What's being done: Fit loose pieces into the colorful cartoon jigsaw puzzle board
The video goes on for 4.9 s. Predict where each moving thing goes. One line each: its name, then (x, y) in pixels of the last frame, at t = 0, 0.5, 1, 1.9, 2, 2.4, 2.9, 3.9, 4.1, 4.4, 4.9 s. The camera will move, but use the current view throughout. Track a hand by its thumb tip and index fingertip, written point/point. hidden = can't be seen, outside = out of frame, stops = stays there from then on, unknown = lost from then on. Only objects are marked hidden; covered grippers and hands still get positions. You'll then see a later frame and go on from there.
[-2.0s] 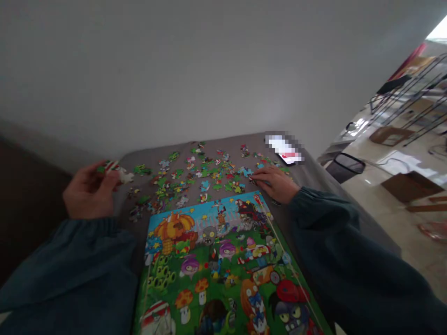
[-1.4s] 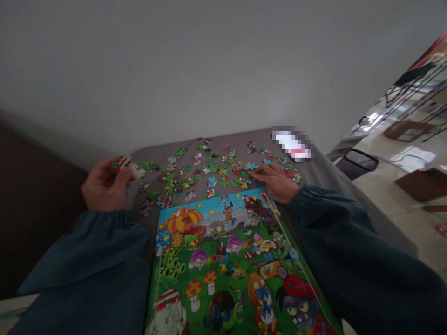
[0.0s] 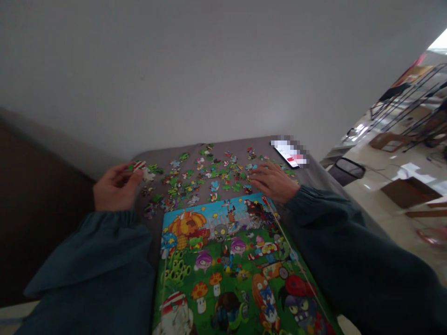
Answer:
joined puzzle pieces with red and white stripes: (142, 170) (159, 176) (169, 186) (169, 187) (170, 186) (168, 187) (145, 176) (138, 174) (139, 175) (138, 174) (146, 179)
small pale puzzle piece: (200, 164) (191, 169) (174, 173) (177, 173) (177, 173) (173, 174) (179, 162) (198, 170) (199, 169) (201, 166) (203, 163)
brown and white puzzle piece: (189, 174) (189, 174) (189, 174) (189, 174) (189, 174) (189, 174) (189, 174) (189, 174) (178, 174) (180, 169) (247, 191)
left hand: (142, 171)/(134, 164) (160, 178)/(158, 174) (174, 187)/(172, 188) (174, 183)/(175, 178) (175, 182)/(175, 178) (174, 184)/(173, 178) (150, 171)/(145, 165) (137, 166)/(132, 162) (140, 167)/(132, 164) (138, 168)/(132, 164) (150, 172)/(142, 165)
right hand: (250, 181)/(246, 181) (189, 181)/(189, 173) (175, 175)/(170, 176) (176, 172)/(176, 173) (176, 173)/(176, 173) (171, 176)/(171, 174) (175, 166)/(173, 168) (193, 177)/(188, 175) (167, 180)/(165, 174) (171, 175)/(168, 173) (240, 204)/(241, 201)

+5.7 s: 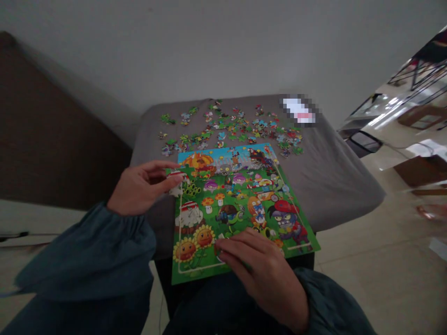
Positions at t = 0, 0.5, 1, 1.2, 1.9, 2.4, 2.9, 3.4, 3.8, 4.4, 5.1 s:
joined puzzle pieces with red and white stripes: (177, 180) (189, 212) (190, 220) (192, 218) (191, 213) (190, 211) (193, 210) (193, 208) (195, 207) (193, 210) (192, 212)
brown and white puzzle piece: (221, 241) (211, 234) (209, 236) (209, 237) (208, 237) (208, 236) (210, 232) (208, 240) (202, 237) (208, 234) (209, 235)
left hand: (186, 175)/(181, 168) (195, 208)/(195, 199) (197, 214)/(196, 207) (196, 213)/(196, 206) (196, 206)/(194, 202) (196, 203)/(193, 197) (191, 237)/(200, 209) (195, 238)/(203, 208) (196, 237)/(204, 212) (189, 239)/(198, 210) (189, 229)/(189, 211)
right hand: (219, 255)/(205, 249) (214, 250)/(205, 244) (213, 250)/(204, 245) (212, 251)/(203, 246) (212, 252)/(203, 246) (212, 252)/(203, 246) (215, 245)/(204, 238) (213, 244)/(202, 246) (207, 245)/(197, 243) (212, 243)/(204, 241) (212, 243)/(204, 240)

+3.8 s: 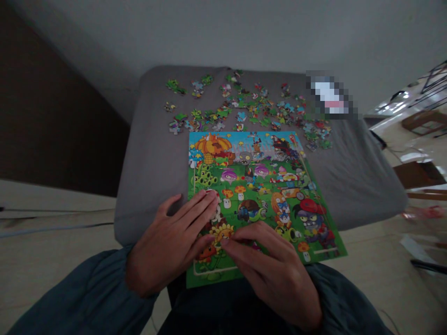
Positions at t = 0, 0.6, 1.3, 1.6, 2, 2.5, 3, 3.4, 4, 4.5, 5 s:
brown and white puzzle piece: (226, 238) (231, 235) (231, 235) (231, 236) (232, 236) (214, 238) (204, 221) (207, 217) (215, 221) (219, 217) (218, 221)
left hand: (213, 235)/(220, 205) (205, 236)/(216, 203) (204, 224)/(201, 202) (208, 223)/(199, 205) (209, 218)/(200, 203) (200, 220)/(202, 202) (191, 215)/(201, 202) (199, 218)/(199, 204) (196, 216)/(208, 197) (200, 210)/(211, 199) (211, 216)/(211, 198)
right hand: (233, 248)/(220, 246) (238, 246)/(228, 243) (238, 246)/(228, 242) (239, 246)/(229, 243) (240, 248)/(230, 243) (223, 252)/(212, 251) (208, 234)/(201, 232) (210, 238)/(202, 224) (218, 226)/(223, 195) (227, 235)/(220, 208) (223, 264)/(218, 238)

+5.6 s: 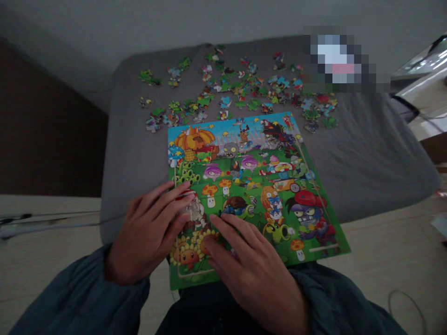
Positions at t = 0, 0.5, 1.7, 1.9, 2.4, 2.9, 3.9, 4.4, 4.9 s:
left hand: (185, 216)/(194, 197) (188, 220)/(194, 197) (183, 245)/(187, 222) (185, 255)/(184, 235) (185, 251)/(185, 232) (180, 253)/(187, 237) (183, 233)/(184, 190) (231, 114)/(236, 108) (197, 116)/(199, 114)
right hand: (211, 255)/(206, 243) (209, 250)/(200, 228) (203, 247)/(195, 227) (203, 246)/(195, 227) (204, 247)/(194, 227) (201, 254)/(195, 225) (354, 134)/(335, 128) (285, 91)/(272, 91) (278, 105)/(267, 105)

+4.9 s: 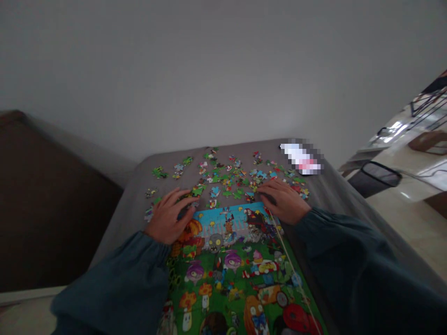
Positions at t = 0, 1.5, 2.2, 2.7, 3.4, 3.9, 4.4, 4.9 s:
left hand: (194, 208)/(197, 200) (192, 213)/(196, 199) (190, 211)/(190, 193) (191, 210)/(190, 195) (184, 214)/(190, 193) unknown
right hand: (263, 196)/(255, 194) (262, 203)/(253, 198) (300, 173)/(292, 170) (263, 187)/(260, 175) (308, 167)/(298, 163) (307, 169)/(296, 168) (289, 188)/(282, 188) (281, 198)/(271, 197)

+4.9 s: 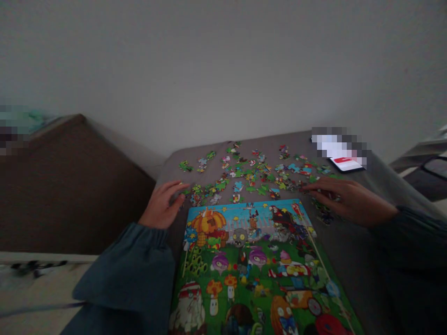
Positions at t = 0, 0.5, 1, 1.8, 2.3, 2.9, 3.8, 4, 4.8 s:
left hand: (182, 194)/(187, 186) (195, 198)/(201, 192) (202, 193)/(199, 189) (214, 193)/(216, 194) (209, 187)/(211, 185) (208, 188)/(209, 178) (225, 209)/(226, 194) (221, 207)/(223, 192) (206, 198)/(206, 187)
right hand: (312, 194)/(299, 192) (312, 198)/(298, 195) (310, 198)/(297, 196) (295, 204)/(283, 199) (295, 201)/(285, 202) (285, 209)/(272, 192) (283, 213)/(270, 197) stops

